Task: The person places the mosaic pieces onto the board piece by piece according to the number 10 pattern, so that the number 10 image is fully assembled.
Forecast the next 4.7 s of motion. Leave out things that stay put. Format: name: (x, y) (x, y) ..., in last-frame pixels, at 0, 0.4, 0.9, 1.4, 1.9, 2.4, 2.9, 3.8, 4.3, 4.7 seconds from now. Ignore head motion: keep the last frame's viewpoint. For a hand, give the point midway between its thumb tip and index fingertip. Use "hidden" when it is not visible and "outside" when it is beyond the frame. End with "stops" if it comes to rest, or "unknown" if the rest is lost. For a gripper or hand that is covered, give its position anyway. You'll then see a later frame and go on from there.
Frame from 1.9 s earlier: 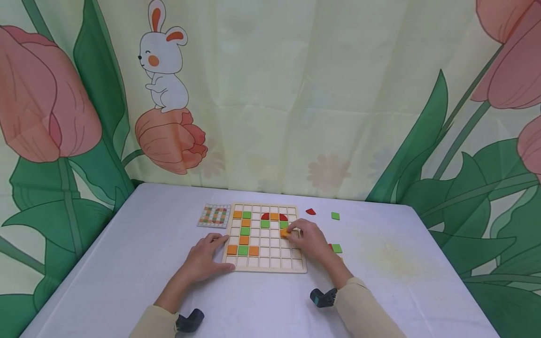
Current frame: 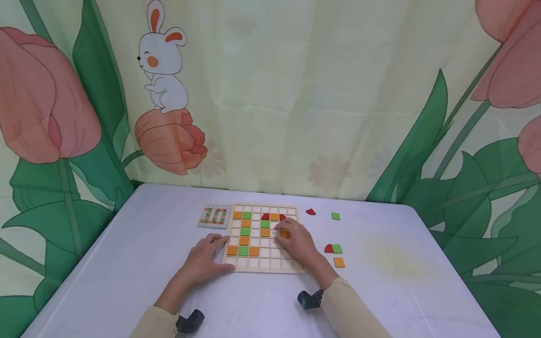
green square tile: (337, 249) (337, 249) (337, 249) (337, 247) (336, 248) (318, 245) (292, 244) (285, 243) stops
right hand: (276, 234) (296, 241) (334, 248) (343, 250) (340, 250) (321, 246) (295, 246) (303, 237) (329, 225) (335, 221)

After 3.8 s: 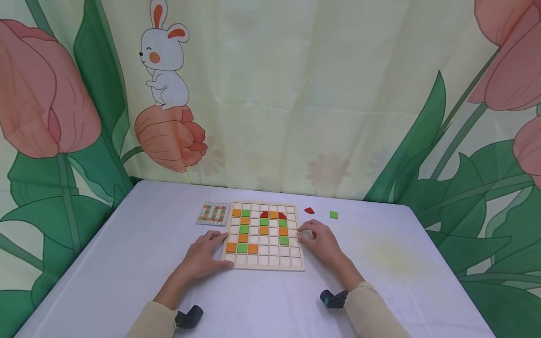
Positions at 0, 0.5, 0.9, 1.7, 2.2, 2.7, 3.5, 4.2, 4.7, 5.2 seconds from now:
green square tile: (334, 215) (334, 215) (334, 215) (328, 219) (320, 223) (300, 227) (268, 241) (263, 239) stops
right hand: (301, 235) (327, 223) (333, 220) (332, 223) (325, 225) (304, 230) (273, 245) (268, 244) (283, 242) (315, 246)

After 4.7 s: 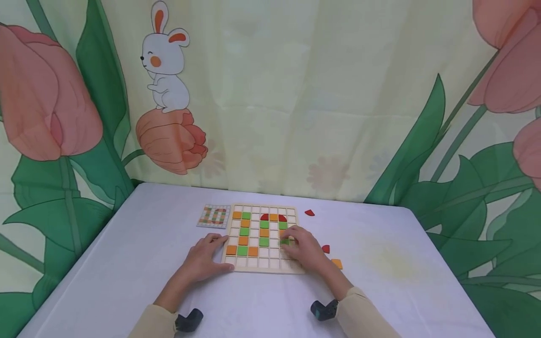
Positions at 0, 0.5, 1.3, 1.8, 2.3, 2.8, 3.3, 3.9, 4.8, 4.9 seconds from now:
red quarter-circle tile: (326, 249) (326, 249) (322, 249) (319, 249) (288, 249) (266, 250) stops
right hand: (283, 244) (315, 248) (320, 249) (320, 250) (289, 253) (269, 255) (267, 255) (291, 255) (339, 266) (339, 266)

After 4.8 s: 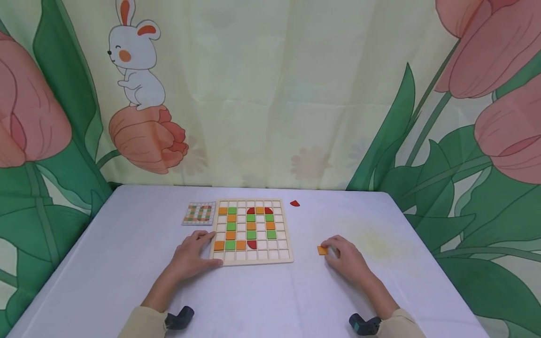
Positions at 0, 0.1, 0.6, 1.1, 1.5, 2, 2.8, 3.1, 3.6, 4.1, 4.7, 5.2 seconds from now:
orange square tile: (322, 251) (321, 251) (312, 249) (282, 248) (265, 247) (260, 245) stops
red quarter-circle tile: (295, 204) (295, 204) (295, 204) (295, 204) (295, 204) (295, 204) (295, 204) (294, 204) (294, 207) (296, 219) (296, 228) (292, 228)
right hand: (326, 253) (326, 253) (315, 251) (285, 249) (270, 250) (267, 248) (288, 218) (295, 210) (295, 209) (295, 223) (295, 229) (291, 232)

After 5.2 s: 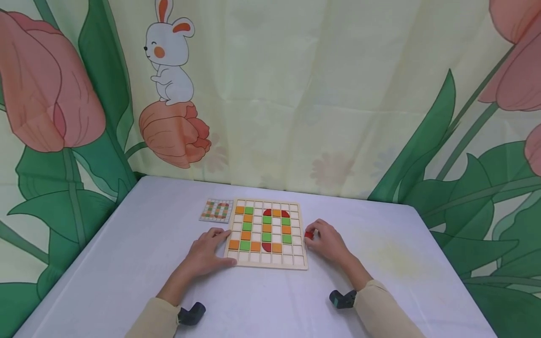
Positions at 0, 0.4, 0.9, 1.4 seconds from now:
red quarter-circle tile: (309, 235) (293, 244) (285, 249) (287, 249)
right hand: (308, 238) (291, 248) stops

